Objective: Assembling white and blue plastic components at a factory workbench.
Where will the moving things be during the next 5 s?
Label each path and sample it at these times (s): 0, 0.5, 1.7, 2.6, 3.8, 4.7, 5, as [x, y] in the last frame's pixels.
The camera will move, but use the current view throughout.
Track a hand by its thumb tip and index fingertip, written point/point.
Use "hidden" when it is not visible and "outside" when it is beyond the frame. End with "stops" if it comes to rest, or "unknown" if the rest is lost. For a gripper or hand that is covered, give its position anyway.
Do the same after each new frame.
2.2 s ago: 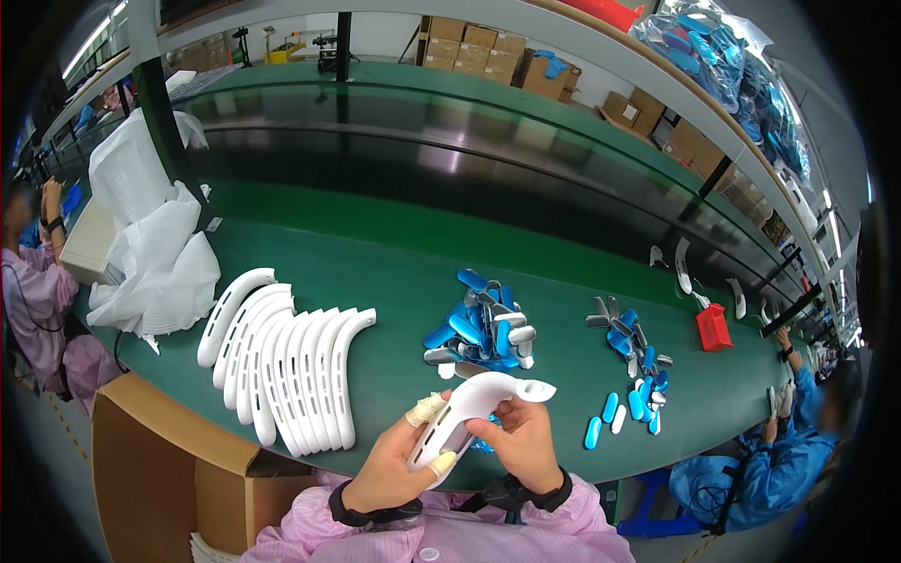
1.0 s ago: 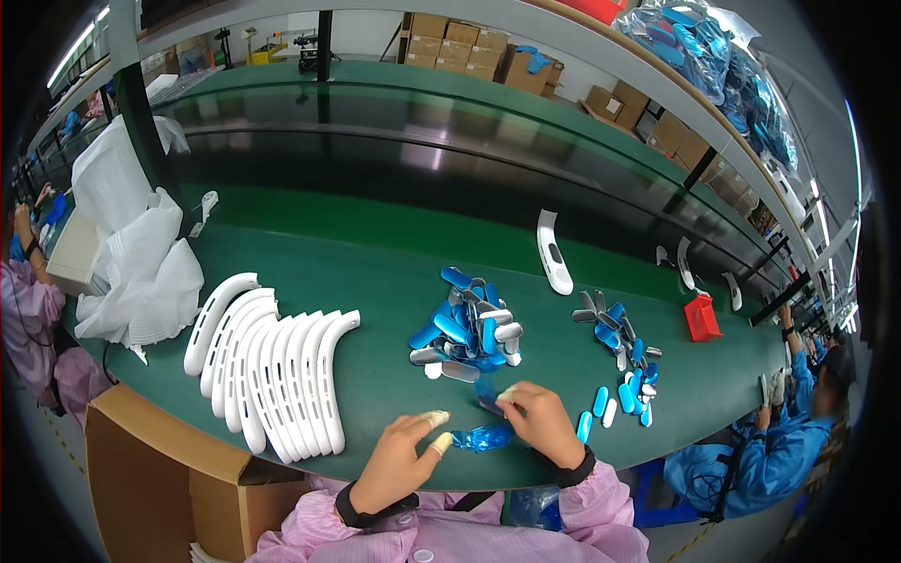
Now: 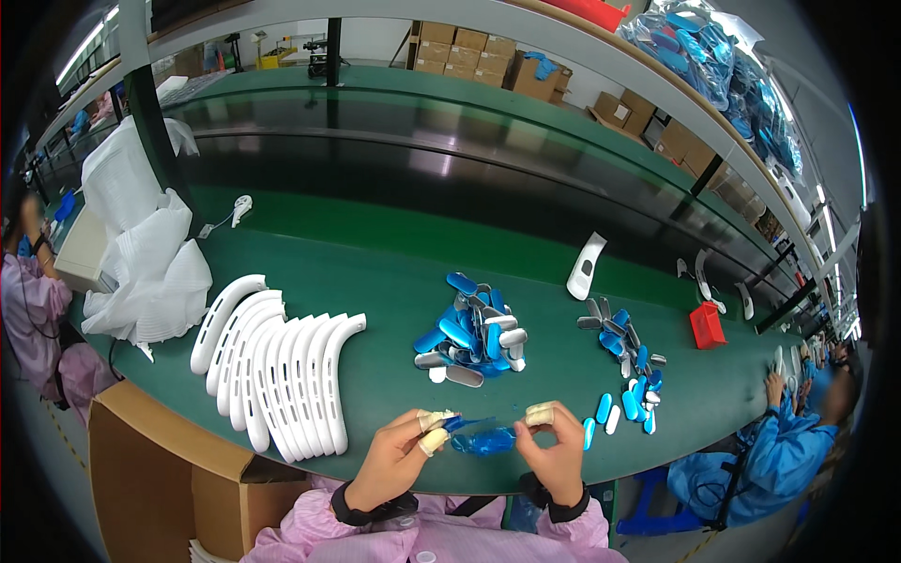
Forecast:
white curved plastic shell: [332, 374] [332, 374] [332, 374] [365, 357] [438, 414] [451, 462] [470, 430]
oval grey insert plate: [453, 422] [441, 415] [454, 443] [497, 404] [441, 434] [452, 447] [456, 451]
blue protective film strip: [481, 424] [506, 416] hidden hidden hidden hidden hidden
left hand: [445, 437]/[456, 418] [437, 431]/[448, 416] [434, 443]/[430, 445] [369, 418]/[360, 362] [439, 456]/[423, 390] [416, 495]/[414, 419] [430, 472]/[421, 409]
right hand: [517, 427]/[528, 423] [513, 432]/[516, 425] [478, 420]/[467, 424] [511, 401]/[513, 387] [448, 419]/[451, 389] [440, 482]/[462, 433] [443, 456]/[478, 421]

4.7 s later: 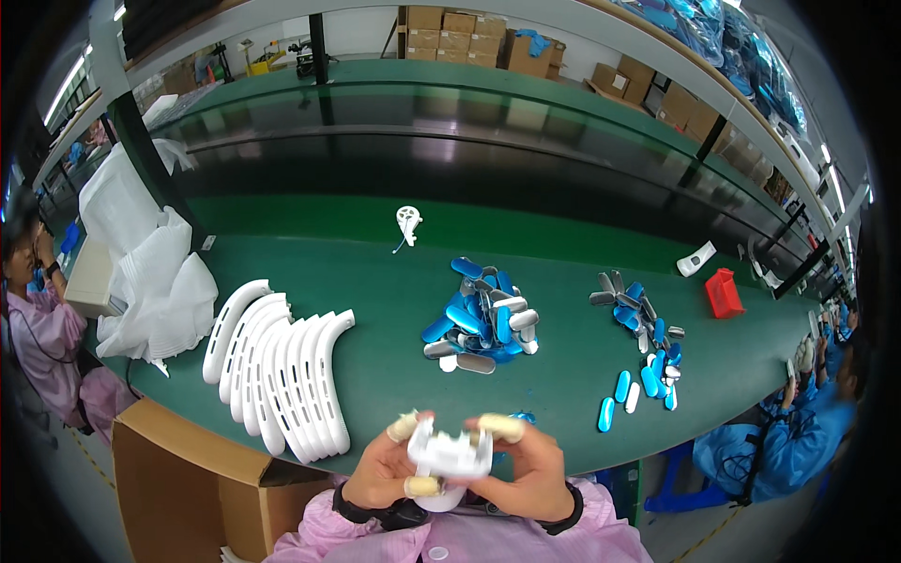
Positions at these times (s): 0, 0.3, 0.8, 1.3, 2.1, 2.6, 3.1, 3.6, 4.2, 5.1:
white curved plastic shell: [448, 462] [464, 426] [471, 430] [468, 426] [459, 428] [451, 423] [451, 463] [449, 474] [443, 465] [444, 429]
oval grey insert plate: [455, 441] [456, 447] hidden hidden hidden hidden hidden hidden hidden [442, 461]
left hand: [429, 490]/[421, 413] [441, 466]/[427, 403] [438, 456]/[431, 413] [435, 453]/[419, 405] [438, 450]/[413, 398] [442, 442]/[424, 397] [437, 482]/[429, 444] [436, 493]/[427, 463] [429, 485]/[418, 452] [428, 475]/[440, 447]
right hand: [449, 477]/[469, 425] [453, 450]/[485, 412] [459, 449]/[472, 426] [448, 453]/[465, 421] [442, 453]/[462, 420] [451, 450]/[460, 425] [444, 497]/[454, 466] [445, 507]/[454, 484] [434, 503]/[446, 480] [448, 467]/[453, 454]

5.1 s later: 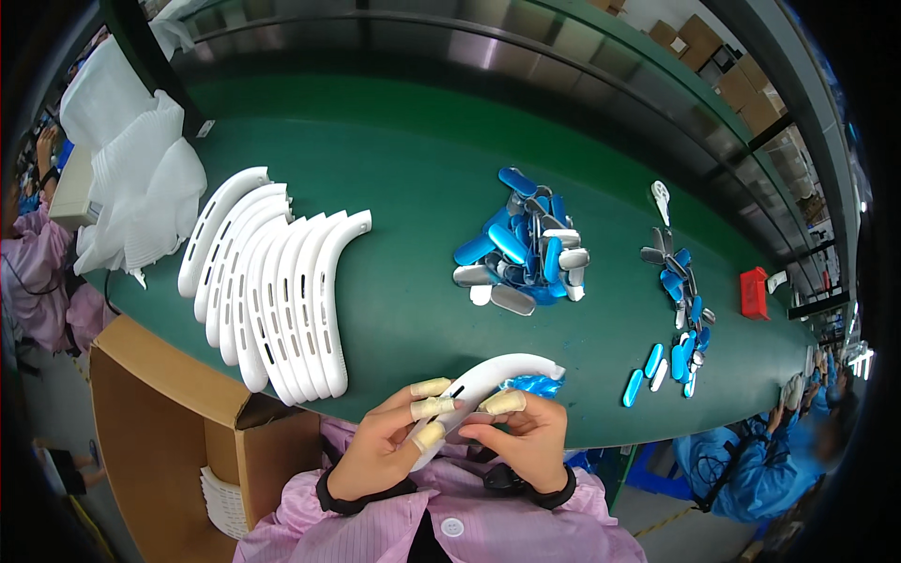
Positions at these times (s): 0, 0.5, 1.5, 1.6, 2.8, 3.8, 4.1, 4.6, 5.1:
oval grey insert plate: [458, 422] [446, 389] [362, 399] [361, 400] [435, 536] [446, 513] [441, 527] [444, 523] [440, 507]
oval insert with blue film: [512, 300] [512, 300] [501, 309] [501, 306] [470, 523] [464, 537] [466, 542] [477, 540] [478, 521]
left hand: [438, 436]/[457, 405] [431, 401]/[430, 383] [357, 419]/[368, 400] [360, 420]/[369, 401] [427, 515]/[435, 513] [438, 508]/[439, 498] [439, 507]/[434, 499] [440, 507]/[445, 496] [449, 497]/[444, 481]
right hand: [464, 432]/[473, 416] [462, 390]/[458, 363] [508, 325]/[510, 305] [507, 327]/[509, 308] [455, 559]/[460, 512] [450, 562]/[475, 516] outside/[474, 526] [463, 559]/[478, 524] [451, 550]/[475, 502]

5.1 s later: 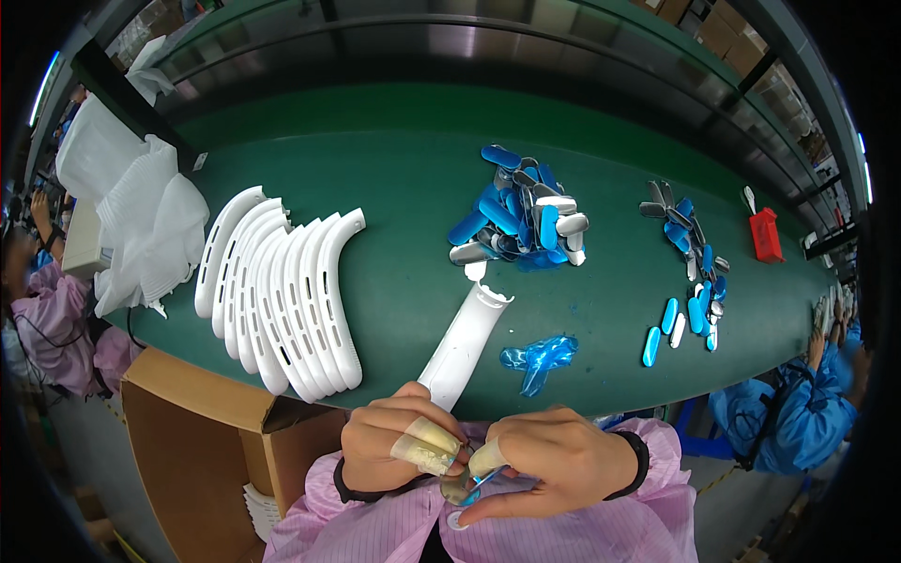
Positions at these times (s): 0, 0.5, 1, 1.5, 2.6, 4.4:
oval grey insert plate: [456, 483] [466, 480] [465, 448] [478, 362] [482, 364] [469, 358]
oval insert with blue film: [479, 488] [478, 500] [543, 406] [614, 304] stops
left hand: [465, 472]/[456, 456] [470, 472]/[460, 460] [462, 441]/[459, 435] [464, 386]/[459, 340] [448, 387]/[445, 316] [455, 384]/[441, 312]
right hand: [466, 525]/[484, 473] [475, 517]/[494, 484] [511, 450]/[528, 404] [493, 373]/[495, 349] [483, 372]/[476, 332] [475, 370]/[478, 328]

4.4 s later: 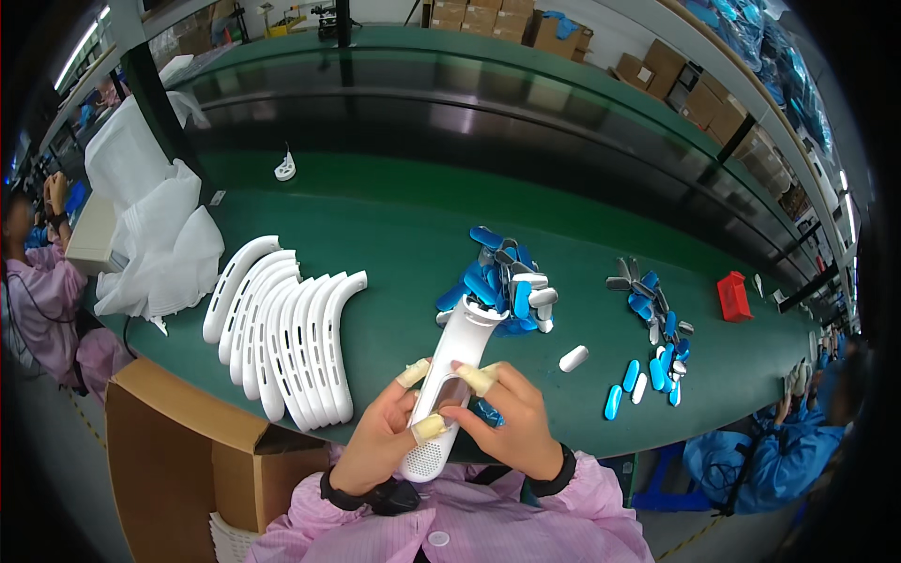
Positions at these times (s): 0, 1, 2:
white curved plastic shell: [449, 387] [461, 398] [540, 222]
oval grey insert plate: [450, 400] [464, 423] [540, 223]
left hand: [438, 420]/[429, 363] [450, 439]/[442, 385] [372, 362]/[361, 328]
right hand: [455, 410]/[460, 374] [480, 414]/[498, 368] [565, 261]/[558, 259]

